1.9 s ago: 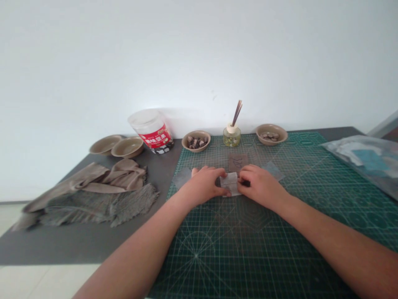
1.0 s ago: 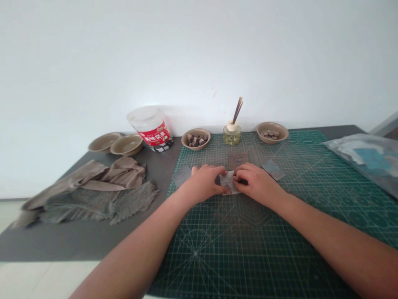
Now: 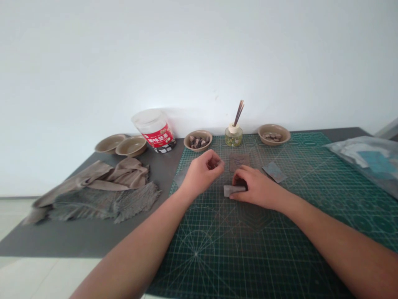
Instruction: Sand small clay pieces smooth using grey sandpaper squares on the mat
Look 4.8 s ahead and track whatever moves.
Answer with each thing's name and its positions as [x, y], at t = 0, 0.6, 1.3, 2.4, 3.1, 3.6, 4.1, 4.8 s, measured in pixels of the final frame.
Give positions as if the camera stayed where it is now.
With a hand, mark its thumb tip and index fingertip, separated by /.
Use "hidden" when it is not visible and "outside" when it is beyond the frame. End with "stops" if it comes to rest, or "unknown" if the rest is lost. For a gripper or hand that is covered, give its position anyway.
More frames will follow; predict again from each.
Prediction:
creased grey sandpaper square: [234, 190] [233, 187] [234, 187] [248, 172] [245, 170] [249, 168] [247, 170] [252, 171]
small brown clay piece: [221, 164] [220, 165] [220, 166] [224, 167] [233, 174] [236, 175] stops
left hand: [223, 164]/[220, 167] [222, 165]/[220, 167] [222, 166]/[221, 167] [227, 169]/[225, 169] [235, 177]/[231, 180] [234, 178]/[233, 180] [234, 180]/[233, 181] [235, 182]/[238, 180]
right hand: [232, 195]/[235, 186] [232, 195]/[231, 185] [230, 193]/[232, 189] [240, 177]/[242, 173] [235, 170]/[240, 171] [237, 169]/[244, 170] [237, 171]/[244, 170] [238, 180]/[245, 171]

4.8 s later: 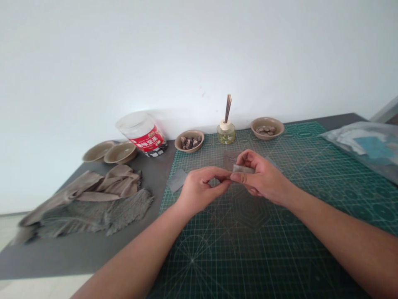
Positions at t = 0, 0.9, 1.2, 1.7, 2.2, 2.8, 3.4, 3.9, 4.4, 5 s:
creased grey sandpaper square: [243, 169] [233, 172] [235, 169] [237, 159] [241, 163] [239, 176] [238, 176] [236, 176] [236, 176] [234, 178]
small brown clay piece: [229, 177] [224, 177] [226, 175] [226, 169] [226, 168] [226, 173] [225, 181] [224, 184] [224, 183] [224, 177]
left hand: [227, 182]/[230, 180] [225, 180]/[223, 181] [227, 179]/[226, 180] [228, 176]/[224, 173] [228, 176]/[224, 168] [227, 179]/[227, 174] [227, 185]/[228, 186] [227, 185]/[228, 185] [227, 185]/[227, 185] [229, 183]/[225, 182]
right hand: [228, 180]/[236, 169] [229, 171]/[230, 170] [228, 172]/[231, 169] [238, 163]/[235, 155] [238, 169]/[242, 166] [230, 172]/[235, 176] [229, 179]/[236, 174] [228, 182]/[236, 172] [227, 178]/[237, 172] [227, 173]/[232, 171]

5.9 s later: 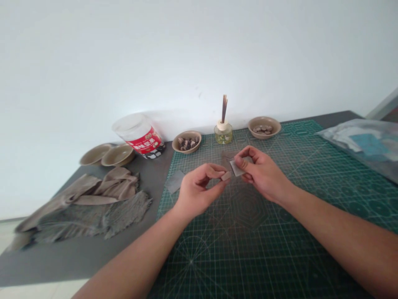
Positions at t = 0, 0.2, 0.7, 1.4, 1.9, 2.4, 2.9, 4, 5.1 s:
creased grey sandpaper square: [239, 167] [235, 171] [238, 168] [233, 170] [224, 168] [227, 166] [220, 168] stops
small brown clay piece: [226, 176] [224, 174] [225, 173] [221, 174] [220, 172] [222, 168] [219, 174] stops
left hand: [228, 183]/[221, 181] [227, 181]/[224, 179] [228, 181]/[224, 179] [226, 175]/[220, 176] [223, 175]/[219, 178] [225, 174]/[219, 175] [223, 176]/[215, 180] [222, 174]/[214, 179] [221, 175]/[216, 176]
right hand: [235, 158]/[240, 161] [231, 165]/[235, 165] [231, 163]/[236, 164] [229, 180]/[225, 168] [232, 177]/[218, 168] [234, 174]/[221, 162] [230, 179]/[216, 169] [231, 178]/[219, 166] [231, 180]/[216, 164]

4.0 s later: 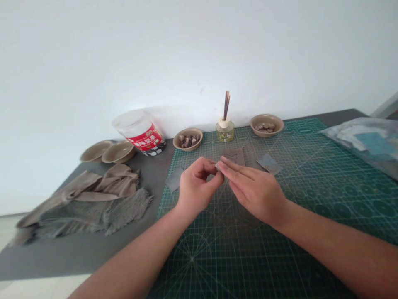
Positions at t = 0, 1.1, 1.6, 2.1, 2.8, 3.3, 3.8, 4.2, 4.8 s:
creased grey sandpaper square: [220, 167] [220, 165] [220, 166] [233, 162] [220, 163] [224, 164] [222, 165] stops
small brown clay piece: [219, 173] [220, 171] [220, 171] [218, 167] [220, 168] [219, 168] [219, 166] [220, 161] [220, 171]
left hand: [223, 172]/[215, 177] [222, 173]/[217, 174] [224, 173]/[215, 177] [224, 171]/[214, 173] [225, 172]/[216, 178] [226, 172]/[218, 176] [226, 173]/[216, 175] [221, 167]/[219, 166] [224, 171]/[219, 172]
right hand: [233, 176]/[221, 164] [232, 178]/[217, 162] [233, 177]/[219, 163] [241, 167]/[226, 152] [233, 175]/[217, 161] [234, 174]/[221, 159] [234, 175]/[220, 159] [238, 165]/[227, 152] [233, 178]/[219, 164]

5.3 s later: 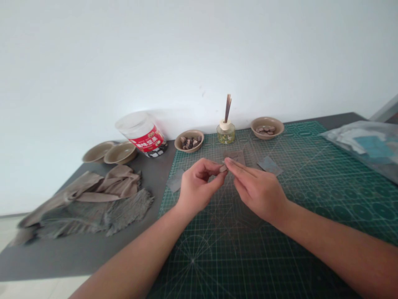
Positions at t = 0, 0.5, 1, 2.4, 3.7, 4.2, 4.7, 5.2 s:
creased grey sandpaper square: [226, 163] [230, 159] [223, 165] [233, 169] [225, 197] stops
small brown clay piece: [223, 169] [218, 165] [222, 169] [216, 162] [226, 173] [228, 175] [228, 174] [230, 178]
left hand: [227, 175]/[220, 173] [223, 170]/[218, 168] [224, 173]/[220, 175] [221, 169]/[215, 158] [229, 176]/[223, 178] [232, 179]/[223, 183] [231, 177]/[223, 182] [230, 182]/[225, 178]
right hand: [237, 178]/[221, 161] [241, 173]/[226, 155] [234, 179]/[219, 165] [230, 178]/[229, 162] [228, 181]/[224, 170] [230, 181]/[226, 174] [231, 180]/[229, 175] [231, 189]/[232, 180]

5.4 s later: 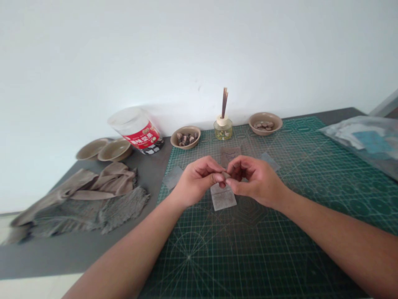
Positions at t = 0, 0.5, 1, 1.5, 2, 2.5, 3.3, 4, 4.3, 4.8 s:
small brown clay piece: [226, 175] [224, 174] [227, 174] [224, 188] [219, 186] [221, 188] [223, 189] [224, 183] [223, 179] [224, 183]
left hand: [226, 178]/[221, 174] [225, 174]/[218, 174] [223, 195]/[225, 185] [222, 197]/[218, 185] [221, 197]/[218, 187] [223, 198]/[218, 186] [223, 198]/[217, 186] [222, 199]/[220, 184] [223, 199]/[224, 181] [224, 198]/[221, 185]
right hand: [226, 187]/[228, 178] [226, 183]/[222, 173] [230, 178]/[227, 172] [227, 192]/[227, 192] [225, 193]/[223, 195] [224, 192]/[223, 192] [225, 193]/[226, 194] [227, 188]/[223, 187] [226, 172]/[220, 174] [223, 189]/[217, 179]

